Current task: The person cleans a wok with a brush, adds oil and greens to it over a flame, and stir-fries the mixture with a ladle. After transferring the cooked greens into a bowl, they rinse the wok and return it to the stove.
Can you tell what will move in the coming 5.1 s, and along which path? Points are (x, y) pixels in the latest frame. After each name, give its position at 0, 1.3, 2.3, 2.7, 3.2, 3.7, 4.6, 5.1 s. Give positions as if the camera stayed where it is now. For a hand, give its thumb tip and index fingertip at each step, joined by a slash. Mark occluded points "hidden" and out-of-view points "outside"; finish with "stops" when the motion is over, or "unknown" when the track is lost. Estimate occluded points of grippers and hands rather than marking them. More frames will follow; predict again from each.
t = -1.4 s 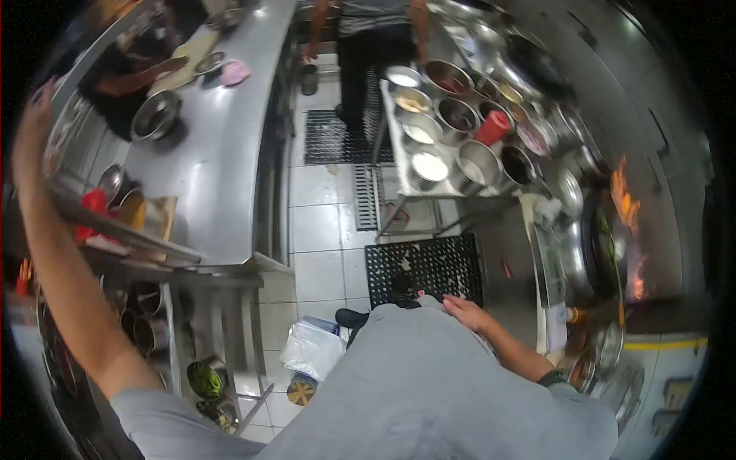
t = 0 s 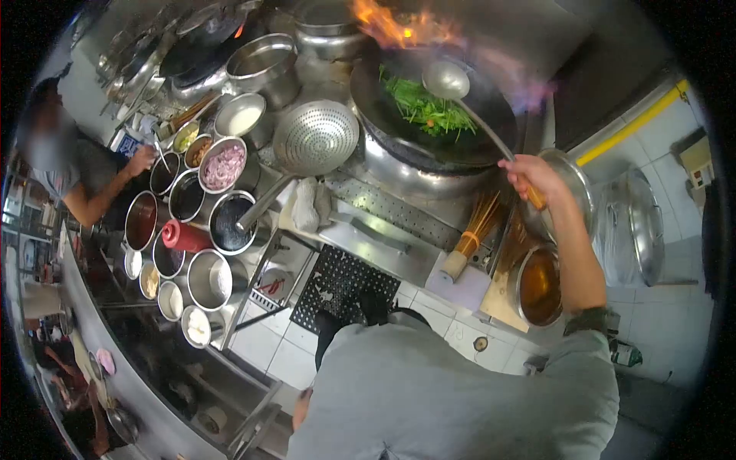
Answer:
black wok: (432, 103) (430, 118) (428, 107) (436, 109) (426, 124) (430, 112) (437, 109) (435, 115)
steel ladle with wooden handle: (488, 130) (494, 156) (516, 123) (513, 130) (512, 145) (506, 148) (514, 138) (534, 137)
leafy greens: (425, 106) (429, 99) (441, 102) (445, 119) (441, 83) (439, 84) (436, 70) (447, 56)
left hand: (309, 386)/(306, 383) (400, 158)/(391, 150) (419, 156)/(410, 147) (434, 173)/(427, 164) (432, 181)/(427, 173) (431, 164)/(423, 158) (412, 189)/(405, 183) (414, 182)/(409, 177)
right hand: (508, 172)/(507, 172) (546, 241)/(543, 204) (561, 208)/(559, 175) (561, 201)/(553, 171) (572, 215)/(564, 183) (562, 217)/(555, 184) (564, 210)/(559, 178) (587, 219)/(581, 186)

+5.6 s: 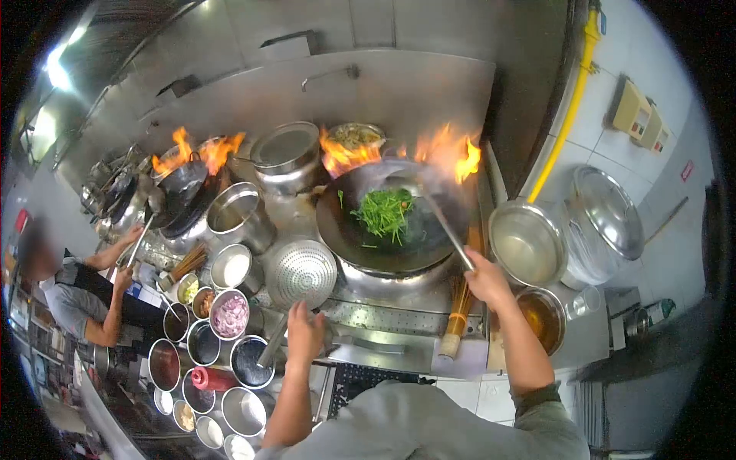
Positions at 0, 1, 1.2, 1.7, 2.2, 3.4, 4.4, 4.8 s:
black wok: (393, 216) (393, 216) (393, 222) (390, 234) (389, 220) (386, 227) (385, 221) (382, 259)
steel ladle with wooden handle: (443, 221) (449, 248) (448, 240) (459, 254) (452, 226) (444, 250) (484, 223) (431, 294)
grey-white cloth: (323, 337) (366, 281) (379, 289) (377, 318) (372, 286) (373, 285) (385, 305) (366, 337)
leafy greens: (384, 213) (377, 221) (387, 222) (381, 202) (382, 218) (371, 230) (372, 212) (367, 263)
left hand: (323, 316)/(306, 301) (357, 257)/(370, 263) (379, 273)/(387, 271) (374, 294)/(384, 294) (376, 274)/(380, 274) (375, 273)/(386, 275) (387, 296)/(387, 287) (352, 317)/(364, 315)
right hand: (476, 275)/(473, 252) (492, 283)/(480, 261) (506, 285)/(493, 262) (523, 287)/(508, 267) (498, 279)/(491, 251) (505, 293)/(493, 268) (515, 285)/(514, 252) (464, 309)/(452, 298)

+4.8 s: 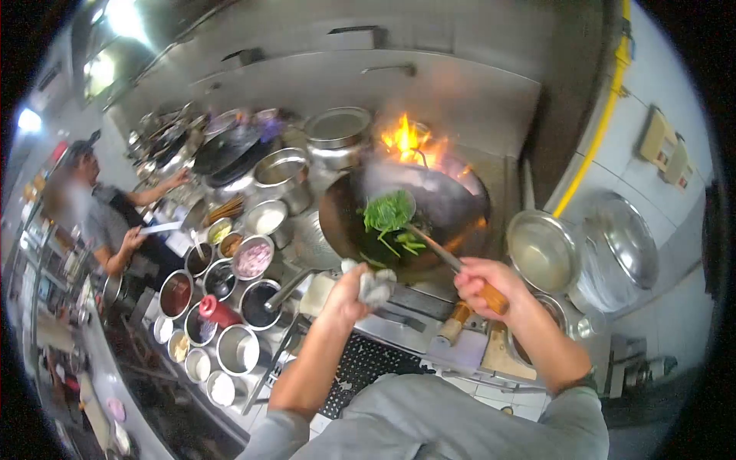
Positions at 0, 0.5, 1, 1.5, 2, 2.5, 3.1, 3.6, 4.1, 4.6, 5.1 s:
black wok: (404, 222) (192, 381) outside outside outside hidden hidden hidden (121, 440) (319, 245) (406, 196)
steel ladle with wooden handle: (439, 252) (222, 387) outside (101, 459) (97, 455) (97, 438) (91, 439) (98, 441) (135, 386) (353, 266) (400, 198)
grey-white cloth: (374, 286) (243, 459) outside outside outside outside outside outside outside (282, 321) (388, 242)
leafy greens: (389, 215) (184, 331) (138, 446) outside hidden hidden outside stops
left hand: (365, 266)/(376, 268) (235, 449)/(240, 441) outside outside outside outside unknown
right hand: (466, 271)/(458, 262) (281, 406)/(264, 396) (159, 451)/(157, 452) (108, 456)/(109, 454) (103, 435)/(96, 439) (90, 403)/(89, 414) (91, 410)/(89, 419) (108, 421)/(102, 423) (199, 432)/(187, 410) (413, 381)/(431, 342) (413, 273)/(413, 255)

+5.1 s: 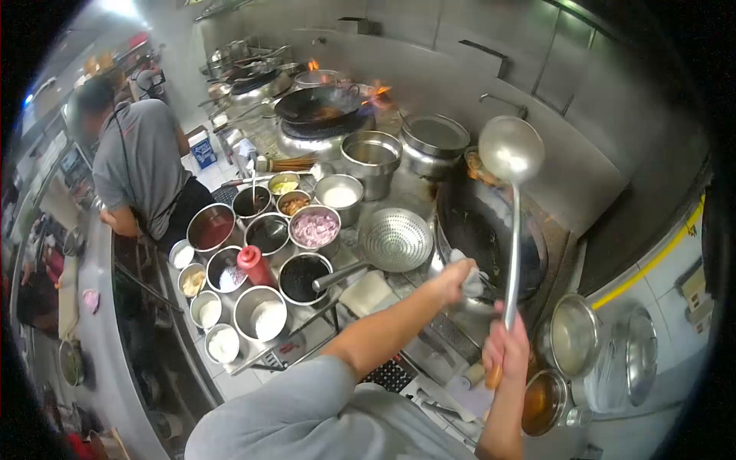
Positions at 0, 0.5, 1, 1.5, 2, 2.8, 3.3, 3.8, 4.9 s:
steel ladle with wooden handle: (514, 247) (440, 140) (503, 156) (579, 278) (560, 303) (446, 142) (498, 179) (575, 286) (574, 292)
grey-white cloth: (468, 276) (385, 281) (381, 286) (386, 286) (386, 286) (378, 288) (379, 289) (445, 282) (469, 290)
left hand: (478, 262)/(482, 268) (400, 289)/(393, 283) (390, 296)/(375, 279) (489, 291)/(492, 275) (499, 294)/(500, 279) (386, 298)/(372, 279) (383, 297)/(374, 283) (445, 255)/(456, 274) (469, 267)/(476, 274)
right hand: (499, 322)/(500, 303) (442, 144)/(443, 145) (525, 173)/(517, 171) (588, 317)/(588, 308) (550, 360)/(558, 342) (449, 155)/(447, 155) (514, 196)/(508, 195) (576, 332)/(581, 317) (559, 375)/(575, 347)

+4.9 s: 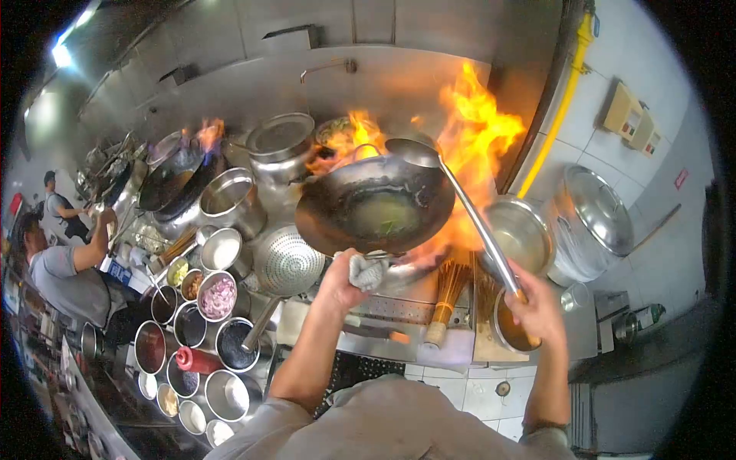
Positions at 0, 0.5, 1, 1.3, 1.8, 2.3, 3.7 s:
black wok: (375, 207) (288, 155) (277, 84) (287, 73) (329, 181) (434, 190) (330, 275)
steel ladle with wooden handle: (471, 213) (487, 267) (474, 265) (485, 260) (463, 217) (473, 246) hidden
grey-white cloth: (367, 273) (281, 202) (270, 106) (271, 92) (320, 237) (376, 254) hidden
left hand: (354, 252)/(364, 254) (278, 182)/(286, 181) (281, 107)/(264, 110) (279, 94)/(265, 96) (306, 216)/(316, 214) (388, 265)/(369, 244) unknown
right hand: (507, 302)/(509, 264) (488, 357)/(505, 324) (460, 363)/(478, 335) (466, 350)/(486, 324) (485, 308)/(493, 275) (487, 329)/(491, 295) unknown

